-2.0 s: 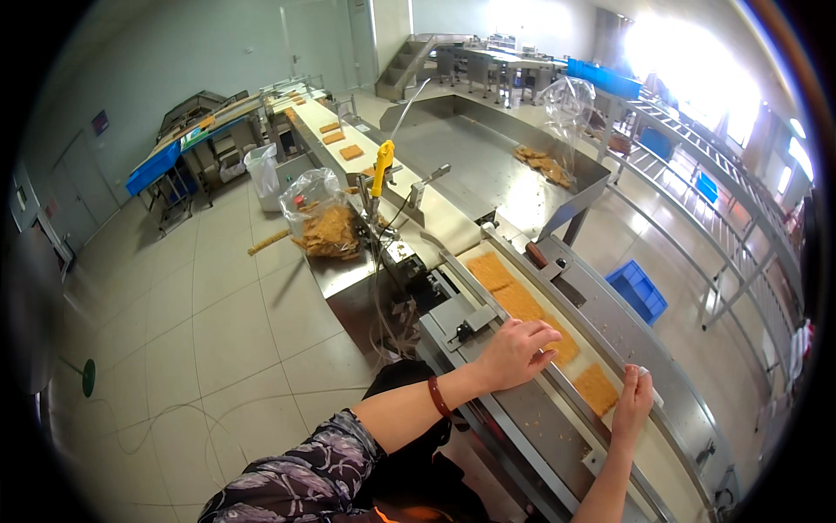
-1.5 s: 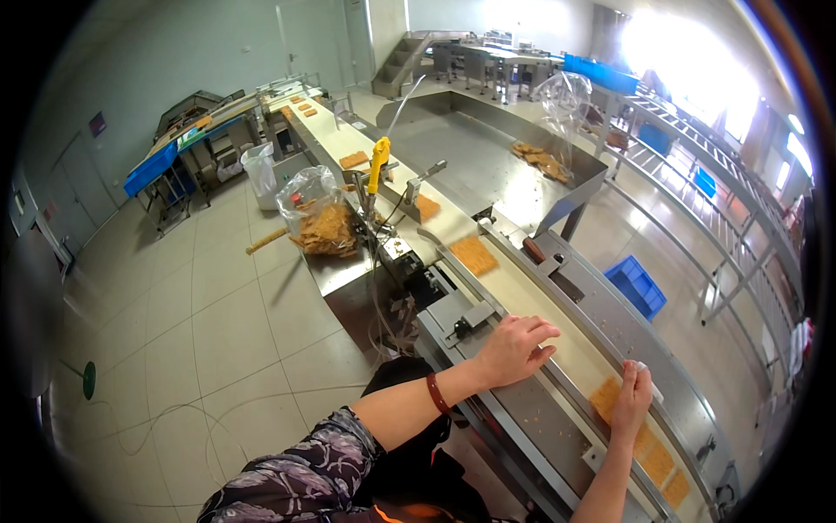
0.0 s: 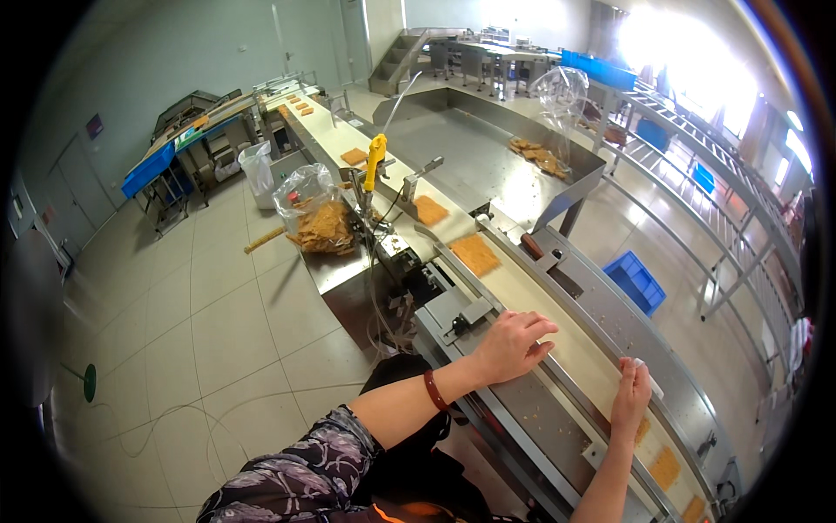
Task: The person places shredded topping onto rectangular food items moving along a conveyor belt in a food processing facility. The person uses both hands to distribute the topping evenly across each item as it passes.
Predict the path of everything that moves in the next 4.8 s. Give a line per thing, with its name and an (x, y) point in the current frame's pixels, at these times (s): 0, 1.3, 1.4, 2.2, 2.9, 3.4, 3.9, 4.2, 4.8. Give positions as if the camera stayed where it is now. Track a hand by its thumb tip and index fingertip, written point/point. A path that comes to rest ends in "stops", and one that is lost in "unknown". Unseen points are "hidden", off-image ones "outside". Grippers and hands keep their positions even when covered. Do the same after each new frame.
left hand: (548, 346)/(554, 331) (553, 377)/(561, 352) (553, 374)/(559, 349) (554, 350)/(557, 331) (551, 346)/(553, 328) (550, 347)/(552, 330) (550, 346)/(553, 329) (550, 345)/(553, 328) (533, 319)/(531, 302)
right hand: (632, 360)/(622, 367) (589, 362)/(593, 363) (590, 362)/(594, 363) (624, 365)/(623, 371) (625, 365)/(625, 374) (623, 365)/(623, 375) (625, 363)/(624, 376) (625, 362)/(623, 374) (618, 362)/(617, 368)

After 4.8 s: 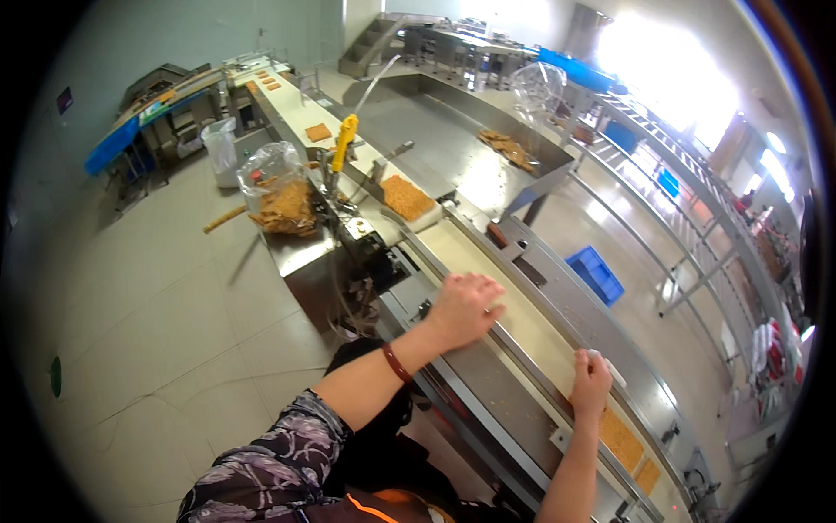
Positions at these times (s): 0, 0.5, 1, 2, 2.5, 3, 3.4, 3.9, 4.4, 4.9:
rectangular golden cracker: (409, 200) (409, 200) (574, 331) (607, 410) (658, 464) hidden hidden hidden hidden hidden
left hand: (498, 307)/(497, 291) (483, 289)/(464, 273) (535, 341)/(536, 307) (542, 335)/(549, 315) (524, 339)/(531, 328) (526, 322)/(528, 311) (517, 310)/(520, 299) (510, 311)/(513, 299) (508, 316)/(513, 304) (507, 318)/(513, 305)
right hand: (581, 352)/(580, 357) (532, 328)/(547, 334) (592, 354)/(617, 344) (610, 410)/(622, 415) (650, 470)/(660, 473) (616, 391)/(625, 387) (593, 349)/(598, 349) (593, 350)/(594, 353) (601, 347)/(595, 351) (599, 347)/(593, 353)

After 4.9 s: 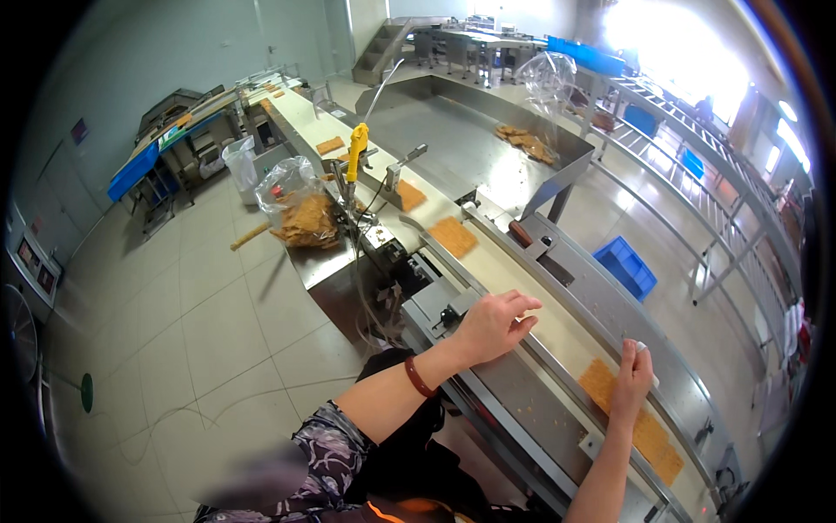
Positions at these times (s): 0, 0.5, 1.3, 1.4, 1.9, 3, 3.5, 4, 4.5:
square golden cracker: hidden hidden hidden hidden hidden hidden (435, 214) (578, 350) (615, 365)
square golden cracker: hidden hidden hidden hidden hidden hidden (396, 184) (533, 308) (587, 360)
left hand: (532, 320)/(537, 306) (533, 322)/(537, 309) (533, 322)/(538, 309) (533, 322)/(538, 309) (534, 324)/(538, 311) (533, 324)/(537, 310) (530, 325)/(535, 310) (521, 308)/(499, 269) (576, 356)/(582, 315)
right hand: (630, 344)/(624, 350) (628, 344)/(621, 352) (629, 343)/(621, 350) (630, 342)/(621, 351) (629, 343)/(620, 354) (627, 343)/(618, 350) (625, 343)/(618, 357) (582, 350)/(602, 345) (616, 354)/(630, 341)

